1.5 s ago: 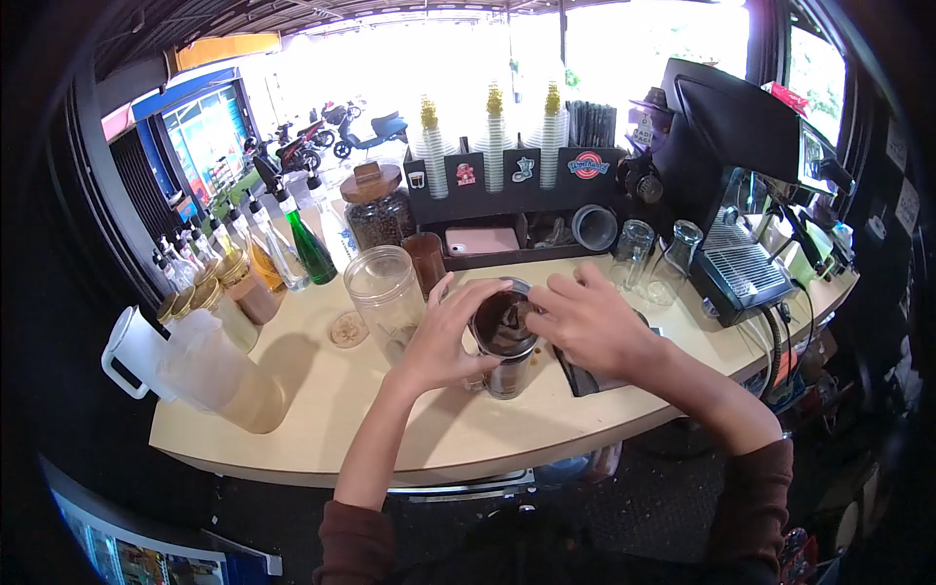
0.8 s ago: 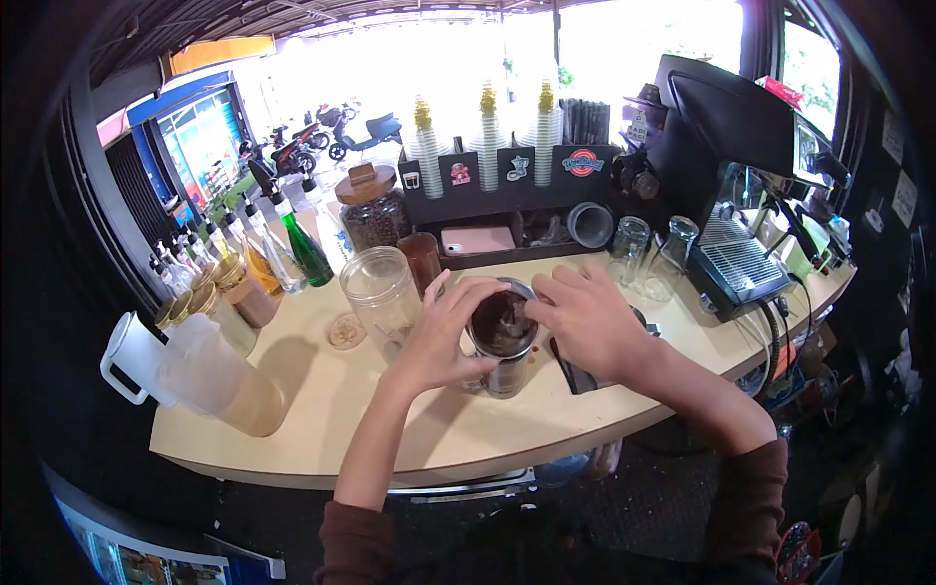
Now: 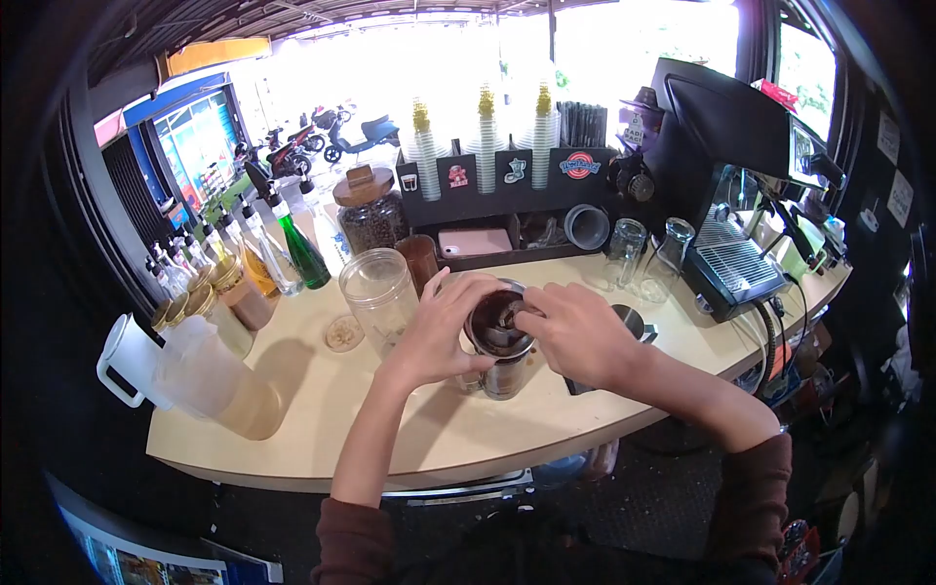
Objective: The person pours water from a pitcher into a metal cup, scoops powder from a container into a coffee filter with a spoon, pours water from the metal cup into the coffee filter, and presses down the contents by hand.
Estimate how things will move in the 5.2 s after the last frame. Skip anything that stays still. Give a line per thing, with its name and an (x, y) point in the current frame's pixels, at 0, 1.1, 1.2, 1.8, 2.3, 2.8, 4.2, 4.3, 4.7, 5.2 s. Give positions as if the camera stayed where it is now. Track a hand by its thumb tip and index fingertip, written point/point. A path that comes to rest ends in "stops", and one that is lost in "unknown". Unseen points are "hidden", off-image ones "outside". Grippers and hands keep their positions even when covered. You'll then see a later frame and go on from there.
left hand: (492, 366)/(505, 288) (510, 353)/(491, 284) (512, 353)/(493, 284) (494, 355)/(497, 283) (513, 353)/(500, 279) (516, 349)/(498, 278) (509, 360)/(486, 289) (514, 356)/(487, 288) (513, 354)/(493, 282) (499, 362)/(512, 285)
right hand: (536, 338)/(528, 329) (539, 335)/(537, 326) (541, 325)/(537, 316) (535, 332)/(529, 323) (542, 324)/(532, 313) (533, 342)/(529, 331) (551, 336)/(540, 326) (548, 341)/(537, 330) (550, 337)/(541, 322) (555, 319)/(549, 310)

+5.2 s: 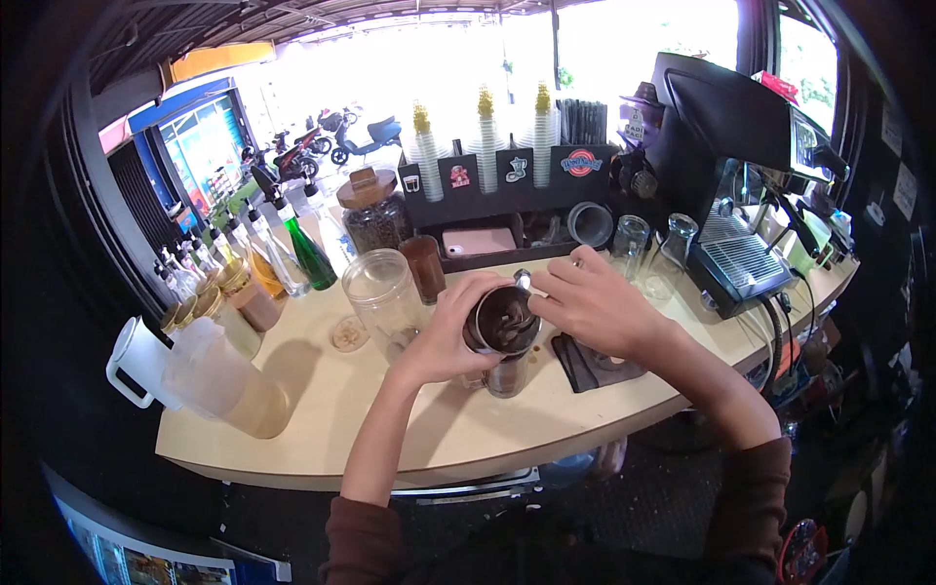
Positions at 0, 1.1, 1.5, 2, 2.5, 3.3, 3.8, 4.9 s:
metal spoon: (525, 307) (521, 302) (517, 308) (523, 305) (510, 311) (508, 312) (522, 306) (513, 288)
left hand: (499, 360)/(510, 284) (506, 345)/(503, 269) (493, 354)/(507, 280) (495, 351)/(505, 282) (499, 357)/(507, 283) (528, 340)/(478, 284) (521, 341)/(477, 280) (512, 311)/(507, 292)
right hand: (552, 316)/(547, 308) (549, 311)/(550, 305) (550, 325)/(546, 316) (552, 321)/(547, 313) (543, 328)/(528, 318) (534, 332)/(528, 312) (548, 330)/(535, 310) (527, 292)/(523, 283)

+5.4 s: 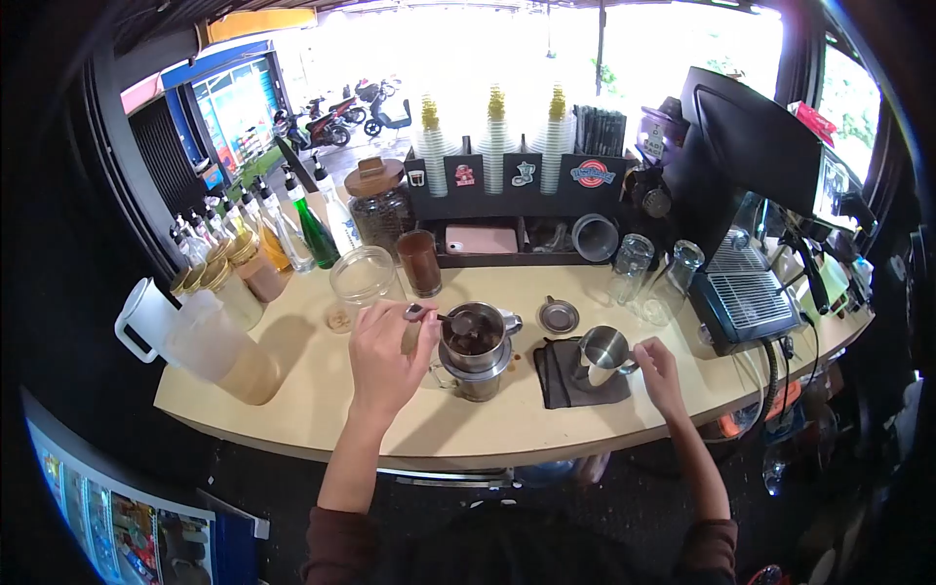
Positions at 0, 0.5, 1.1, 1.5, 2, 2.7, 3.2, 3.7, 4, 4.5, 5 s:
metal spoon: (440, 317) (415, 321) (414, 315) (417, 315) (419, 316) (395, 315) (387, 320) (392, 320) (402, 320) (400, 324) (398, 328)
steel cup with spout and handle: (603, 354) (591, 344) (531, 267) (510, 269) (510, 270) (510, 268) (501, 271) (511, 265) (523, 266) (523, 269) (531, 273)
left hand: (429, 316)/(428, 312) (390, 318)/(393, 316) (389, 312)/(394, 309) (398, 311)/(399, 308) (398, 314)/(399, 308) (372, 317)/(372, 311) (361, 322)/(360, 317) (370, 322)/(367, 317) (377, 321)/(376, 314) (377, 325)/(376, 318) (374, 331)/(373, 325)
right hand: (635, 348)/(634, 354) (620, 318)/(627, 336) (554, 229)/(577, 244) (525, 230)/(553, 238) (523, 231)/(553, 239) (528, 240)/(542, 242) (516, 243)/(536, 244) (524, 233)/(549, 240) (537, 234)/(563, 242) (539, 238)/(566, 243) (550, 244)/(574, 249)

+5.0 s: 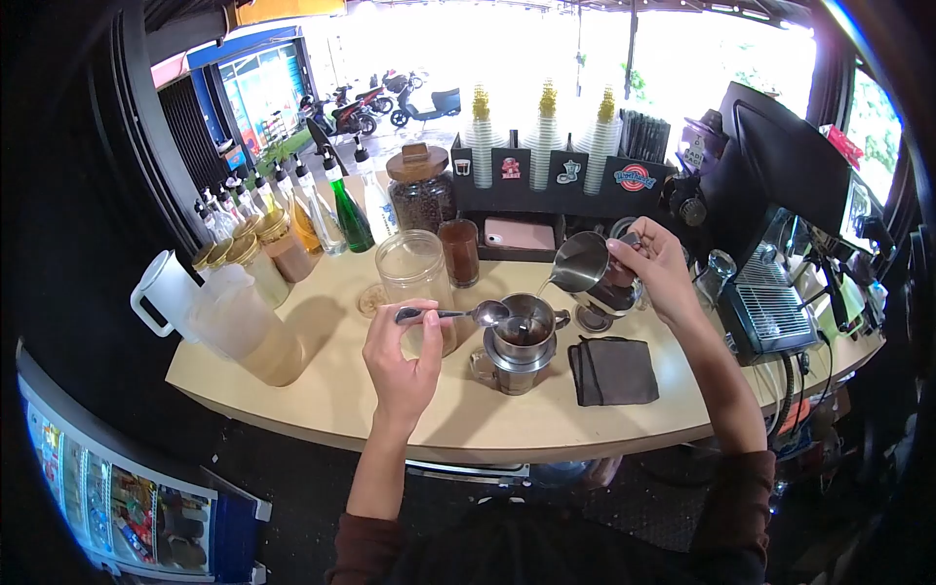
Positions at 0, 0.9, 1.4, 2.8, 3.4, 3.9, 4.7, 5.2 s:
metal spoon: (455, 313) (493, 313) (565, 327) (538, 316) (533, 333) (537, 337) (557, 321) (551, 306)
steel cup with spout and handle: (591, 268) (643, 360) (657, 357) stops
left hand: (430, 315)/(429, 309) (485, 316)/(488, 308) (546, 328)/(548, 319) (535, 362)/(508, 305) (540, 349)/(499, 289) (543, 351)/(506, 286) (520, 349)/(516, 280) (522, 355)/(525, 289)
right hand: (607, 241)/(628, 249) (667, 350)/(669, 353) (559, 338)/(546, 308) (543, 326)/(545, 317) (542, 340)/(542, 325) (542, 361)/(540, 347) (572, 311)/(562, 314) (548, 299)/(551, 312)

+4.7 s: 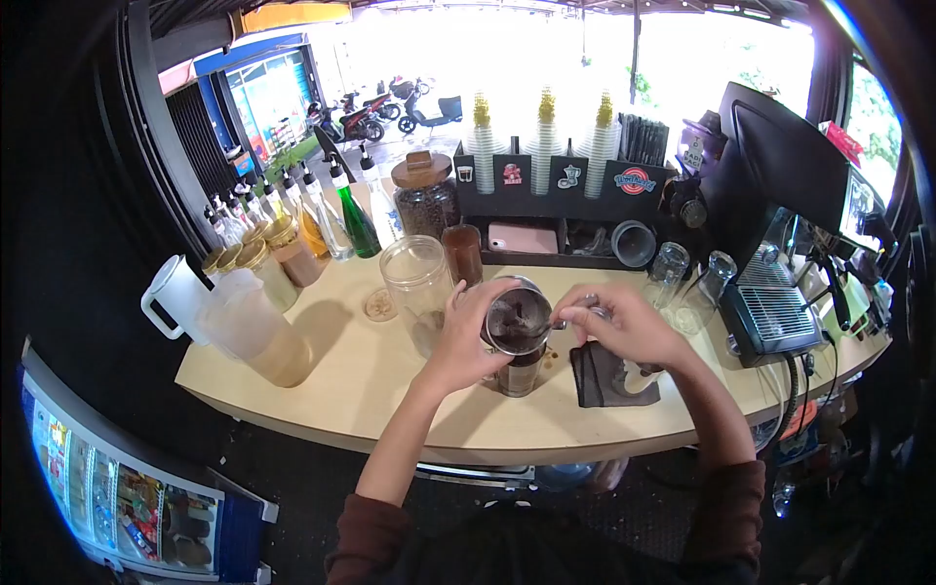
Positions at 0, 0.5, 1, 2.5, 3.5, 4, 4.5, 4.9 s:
steel drip coffee filter: (516, 320) (519, 323) (515, 317) (538, 326) (542, 324) (514, 308) (501, 311) (494, 308)
metal spoon: (551, 322) (546, 307) (533, 305) (564, 378) (561, 390) stops
steel cup with spout and handle: (638, 374) (638, 374) (638, 374) (638, 374) (657, 365) (622, 325) (555, 268) (538, 262)
left hand: (519, 350)/(513, 283) (521, 356)/(522, 292) (536, 348)/(499, 290) (531, 339)/(495, 286) (521, 350)/(502, 288) stops
right hand: (566, 312)/(557, 315) (542, 300)/(547, 313) (546, 301)/(536, 305) (578, 403)/(568, 390) (671, 348)/(666, 359) (661, 316)/(666, 324) (615, 262)/(633, 273) (600, 255)/(623, 265)

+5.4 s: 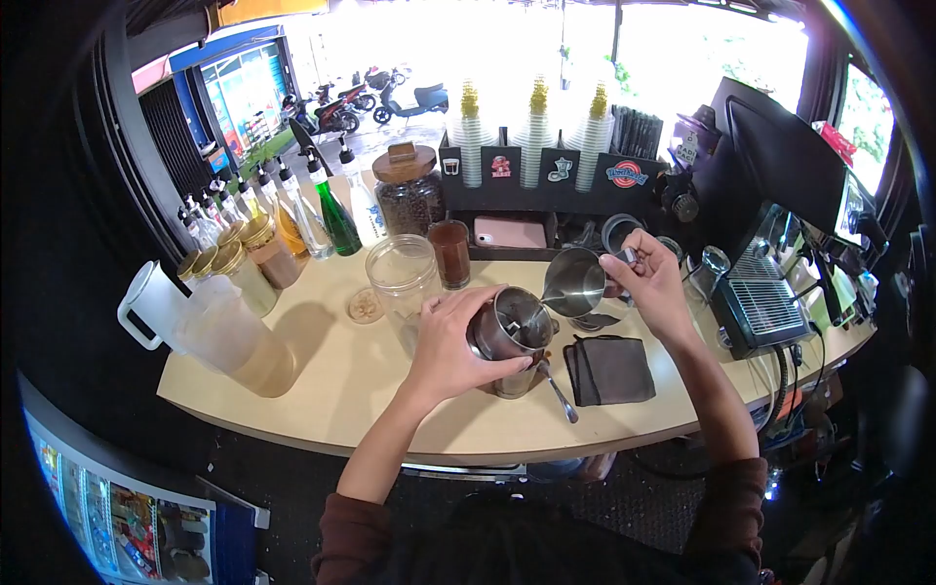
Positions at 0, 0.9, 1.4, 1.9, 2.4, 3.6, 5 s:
steel drip coffee filter: (513, 325) (522, 334) (515, 324) (515, 314) (520, 317) (520, 333) (488, 352)
steel cup with spout and handle: (579, 282) (566, 272) (559, 265) (605, 280) (632, 348) (638, 349) (567, 391)
tall clear plastic jar: (405, 284) (405, 284) (405, 284) (405, 284) (405, 284) (405, 284) (397, 309)
left hand: (522, 364)/(503, 290) (529, 371)/(508, 302) (532, 358)/(498, 293) (518, 349)/(498, 282) (523, 351)/(498, 283) (531, 359)/(491, 301) (399, 361)/(374, 305)
right hand: (602, 256)/(626, 263) (587, 247)/(614, 254) (585, 236)/(611, 247) (636, 252)/(651, 266) (657, 327)/(665, 341) (669, 340)/(658, 340) (420, 295)/(410, 303)

